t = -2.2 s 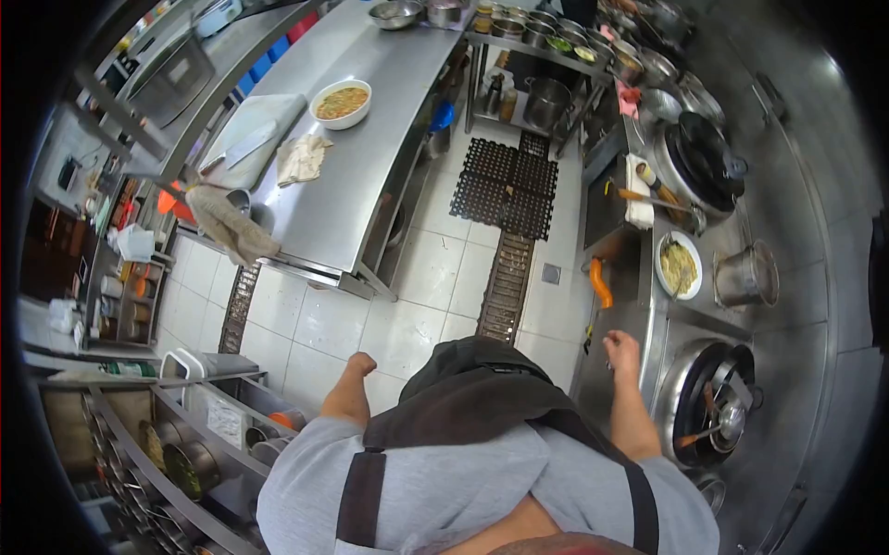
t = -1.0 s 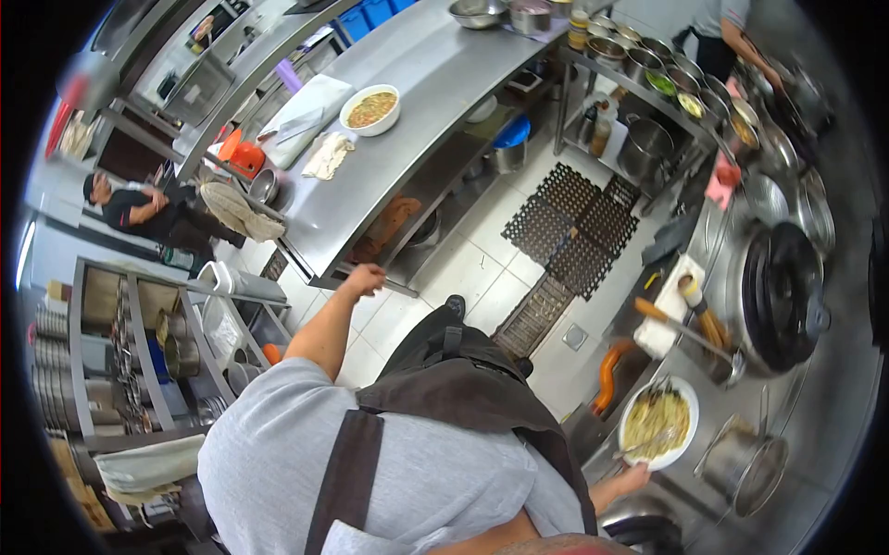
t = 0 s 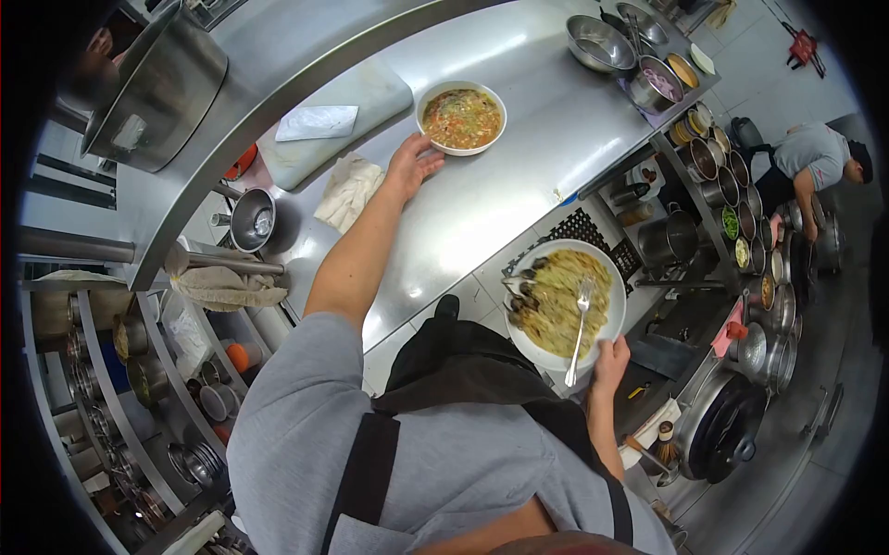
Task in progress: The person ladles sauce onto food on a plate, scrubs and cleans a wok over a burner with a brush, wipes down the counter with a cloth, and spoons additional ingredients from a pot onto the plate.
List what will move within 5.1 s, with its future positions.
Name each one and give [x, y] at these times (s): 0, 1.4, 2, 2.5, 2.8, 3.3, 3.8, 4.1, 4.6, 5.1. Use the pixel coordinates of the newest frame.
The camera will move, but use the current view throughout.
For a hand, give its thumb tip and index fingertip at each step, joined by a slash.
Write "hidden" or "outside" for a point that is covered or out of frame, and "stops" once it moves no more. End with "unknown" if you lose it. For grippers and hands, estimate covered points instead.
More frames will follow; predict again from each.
white plate of eggplant: [565, 304] [417, 197] stops
off-white wiping cloth: [349, 191] [555, 185] [419, 359] [503, 263] [363, 286] stops
long steel ladle with wooden handle: [649, 456] [649, 456] [649, 456] [649, 456] [649, 456] [649, 456] [649, 456] [654, 461] [662, 505] [754, 359]
left hand: [426, 135]/[426, 135] [568, 203]/[583, 183] [417, 357]/[406, 349] [518, 261]/[492, 247] [380, 289]/[351, 277] [459, 253]/[459, 237] [556, 196]/[561, 184] [659, 321]/[666, 315] [671, 340]/[678, 332] [615, 279]/[622, 266]
right hand: [605, 342]/[602, 334] [662, 294]/[663, 295] [633, 284]/[634, 282] [629, 260]/[629, 254] [625, 279]/[626, 276] [589, 273]/[595, 280] [649, 408]/[647, 411] [643, 444]/[643, 458] [651, 456]/[648, 464] [705, 407]/[712, 400]

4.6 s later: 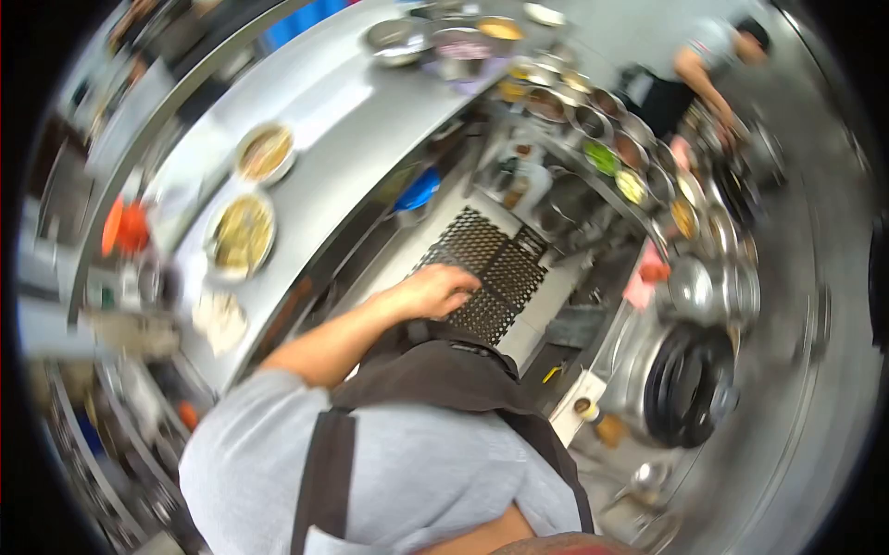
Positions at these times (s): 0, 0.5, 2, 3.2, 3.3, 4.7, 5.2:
long steel ladle with wooden handle: [625, 493] [633, 293] [249, 155] [244, 172] [246, 177] [225, 186] [207, 220]
left hand: [466, 298]/[478, 286] [346, 248]/[354, 233] [204, 276]/[201, 272] unknown
right hand: [581, 442]/[584, 451] [574, 372]/[586, 360] [305, 210]/[304, 179] [282, 226]/[290, 195] [284, 229]/[291, 200] [253, 211]/[267, 205] [236, 251]/[251, 238]

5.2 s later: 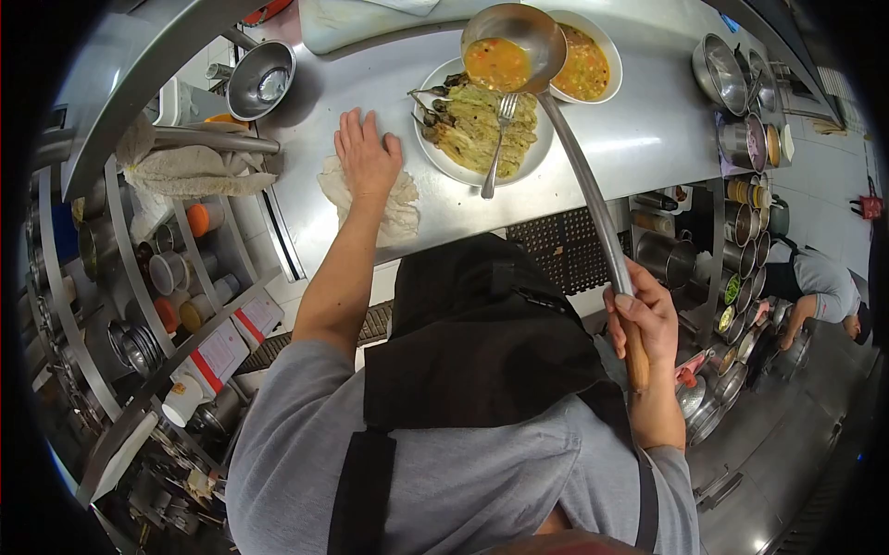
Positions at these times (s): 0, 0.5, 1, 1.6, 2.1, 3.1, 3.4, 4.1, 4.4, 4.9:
long steel ladle with wooden handle: [585, 178] [606, 184] [567, 211] [568, 224] [590, 212] [599, 225] [598, 208] [572, 173] [565, 173] [563, 183]
right hand: [622, 300]/[613, 257] [626, 316]/[627, 272] [605, 344]/[601, 299] [603, 357]/[602, 313] [617, 345]/[618, 302] [611, 364]/[622, 325] [610, 343]/[628, 307] [605, 344]/[623, 301] [605, 350]/[623, 307] [600, 350]/[618, 308]

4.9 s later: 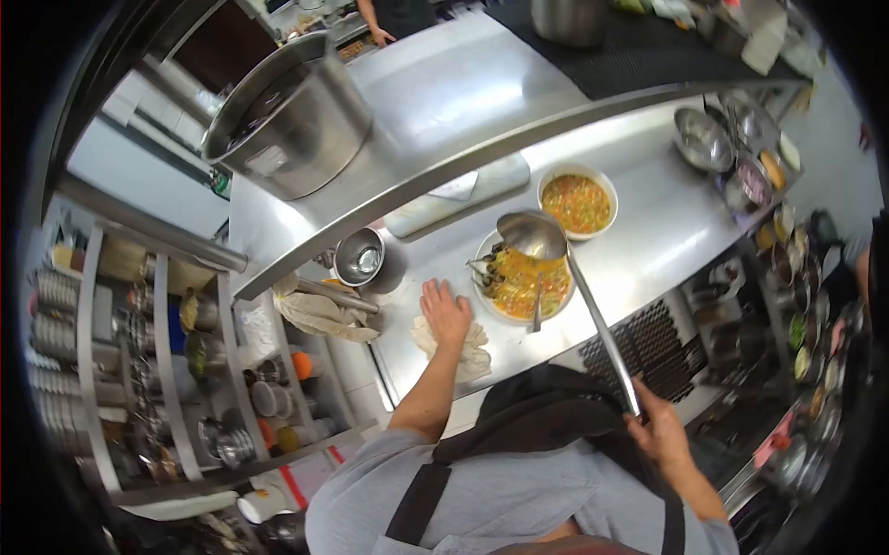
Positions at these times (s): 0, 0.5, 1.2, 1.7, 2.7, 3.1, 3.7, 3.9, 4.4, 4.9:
long steel ladle with wooden handle: [590, 305] [603, 289] [610, 313] [672, 379] outside stops
left hand: [459, 299]/[445, 282] [454, 301]/[439, 286] [458, 302]/[446, 287] [431, 267]/[427, 260] [653, 360]/[652, 354] [728, 398]/[729, 395] [774, 445]/[787, 435] stops
right hand: [629, 419]/[637, 381] [645, 413]/[645, 385] [633, 431]/[640, 393] [684, 485]/[688, 451] outside outside [677, 488]/[673, 489] [665, 489]/[663, 493] [665, 489]/[661, 492] [661, 547]/outside

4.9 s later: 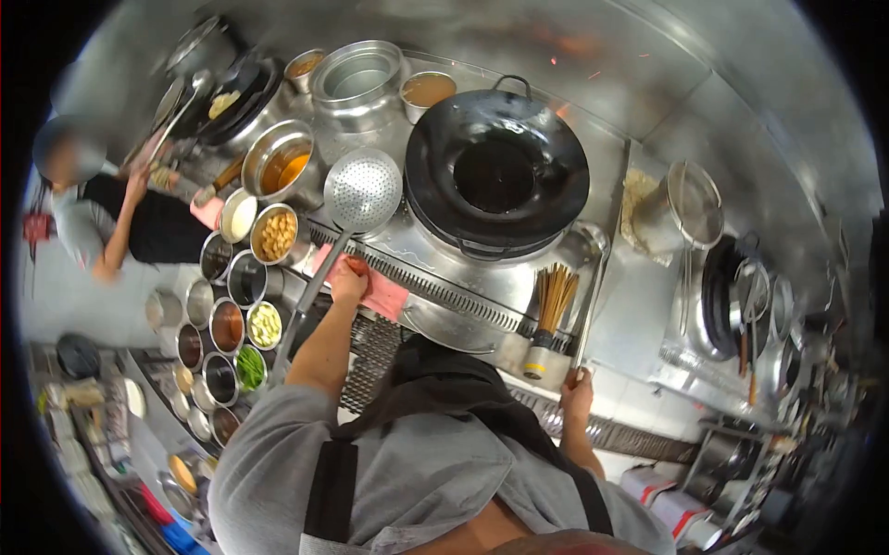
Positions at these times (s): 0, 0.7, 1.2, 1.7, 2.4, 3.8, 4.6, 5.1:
long steel ladle with wooden handle: [593, 305] [534, 120] [437, 63] [360, 91] [538, 117] [591, 329] stops
red pot-holder rag: [356, 269] [354, 270] [352, 269] [354, 268] [344, 281] [444, 236] [402, 195] [404, 197]
bamboo wok brush: [549, 318] [549, 318] [549, 318] [549, 318] [549, 318] [553, 311] [481, 124] [510, 131]
left hand: [366, 277]/[344, 261] [362, 277]/[345, 261] [357, 274]/[342, 259] [358, 273]/[343, 258] [346, 273]/[351, 268] [450, 232]/[449, 220] [404, 196]/[412, 188] [406, 198]/[414, 190]
right hand: [567, 383]/[581, 370] [520, 192]/[527, 176] [454, 94]/[449, 76] [353, 101]/[354, 103] [544, 171]/[543, 163] [533, 353]/[560, 338] [494, 139]/[501, 127] [519, 156]/[525, 140]

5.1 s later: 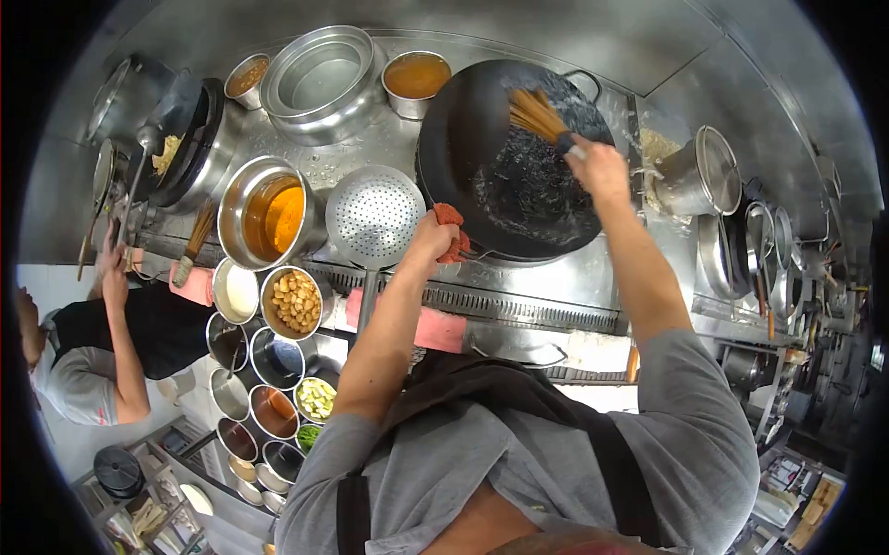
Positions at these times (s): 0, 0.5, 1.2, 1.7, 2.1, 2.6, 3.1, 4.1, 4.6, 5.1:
red pot-holder rag: [450, 232] [451, 234] [457, 249] [445, 291] [482, 300] [522, 326] [467, 269] [495, 261] [414, 317] [415, 312]
black two-handled wok: [517, 158] [524, 158] [531, 172] [514, 189] [553, 187] [603, 203] [529, 182] [522, 158] stops
bamboo wok brush: [546, 123] [590, 135] [665, 186] [592, 306] [573, 302] [558, 288] [760, 173] [561, 103] [626, 81] [633, 122]
left hand: [455, 234]/[458, 219] [458, 236]/[460, 219] [467, 253]/[468, 235] [462, 296]/[418, 248] [485, 310]/[459, 250] [519, 333]/[505, 301] [472, 266]/[439, 240] [491, 249]/[483, 244] [424, 324]/[401, 296] [423, 321]/[404, 293]
right hand: [575, 162]/[576, 141] [607, 183]/[609, 162] [690, 236]/[696, 217] [630, 345]/[631, 319] [606, 351]/[603, 319] [600, 342]/[597, 306] [756, 221]/[763, 205] [570, 153]/[590, 129] [619, 144]/[635, 121] [652, 180]/[654, 152]

